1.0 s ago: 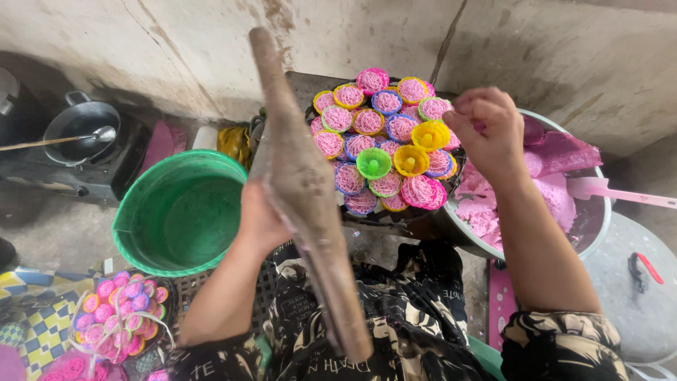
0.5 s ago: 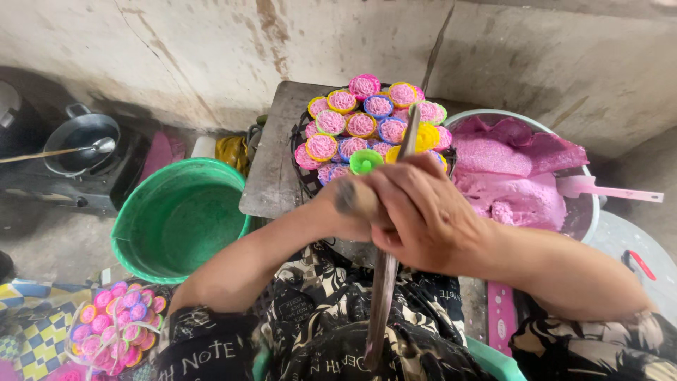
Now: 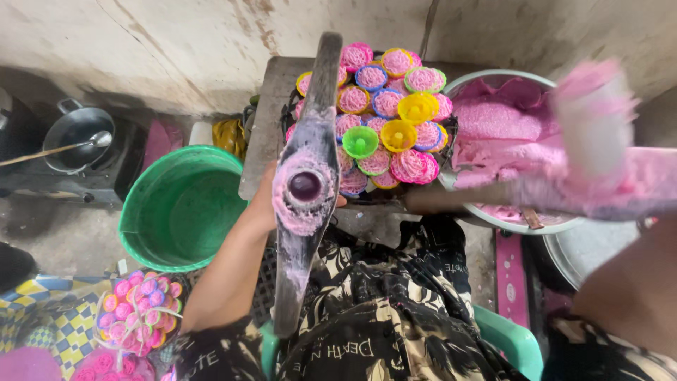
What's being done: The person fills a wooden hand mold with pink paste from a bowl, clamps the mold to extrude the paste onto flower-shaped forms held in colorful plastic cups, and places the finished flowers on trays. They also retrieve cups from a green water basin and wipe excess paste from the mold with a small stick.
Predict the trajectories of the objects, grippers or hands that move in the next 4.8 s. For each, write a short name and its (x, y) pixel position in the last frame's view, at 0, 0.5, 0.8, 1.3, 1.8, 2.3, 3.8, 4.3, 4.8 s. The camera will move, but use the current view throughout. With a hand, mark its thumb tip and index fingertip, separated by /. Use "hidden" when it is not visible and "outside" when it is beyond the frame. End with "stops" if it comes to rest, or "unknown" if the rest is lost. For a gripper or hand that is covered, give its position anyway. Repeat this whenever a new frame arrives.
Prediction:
wooden mold half with metal barrel: (306, 187) (207, 171) (196, 178) (255, 181) (272, 203) (249, 242) (259, 206) (275, 208) (240, 214)
wooden mold half with white plunger: (598, 185) (361, 178) (338, 198) (381, 207) (394, 222) (374, 239) (261, 251) (270, 255) (278, 249)
small wooden spatula stick: (529, 216) (529, 216) (519, 209) (557, 181) (520, 196) (512, 207) (331, 160) (333, 193) (336, 172)
left hand: (349, 201)/(347, 178) (250, 198)/(244, 177) (235, 209)/(231, 194) (291, 215)/(286, 195) (311, 235)/(309, 213) (301, 255)/(294, 234) (255, 205)/(239, 188) (273, 210)/(253, 189) (246, 209)/(229, 189)
right hand: (610, 177)/outside (513, 162)/(524, 151) (517, 202)/(532, 225) (566, 180)/(558, 183) (538, 205)/(530, 199) (530, 211)/(521, 203) (369, 158)/(372, 132) (337, 196)/(320, 189) (363, 169)/(367, 146)

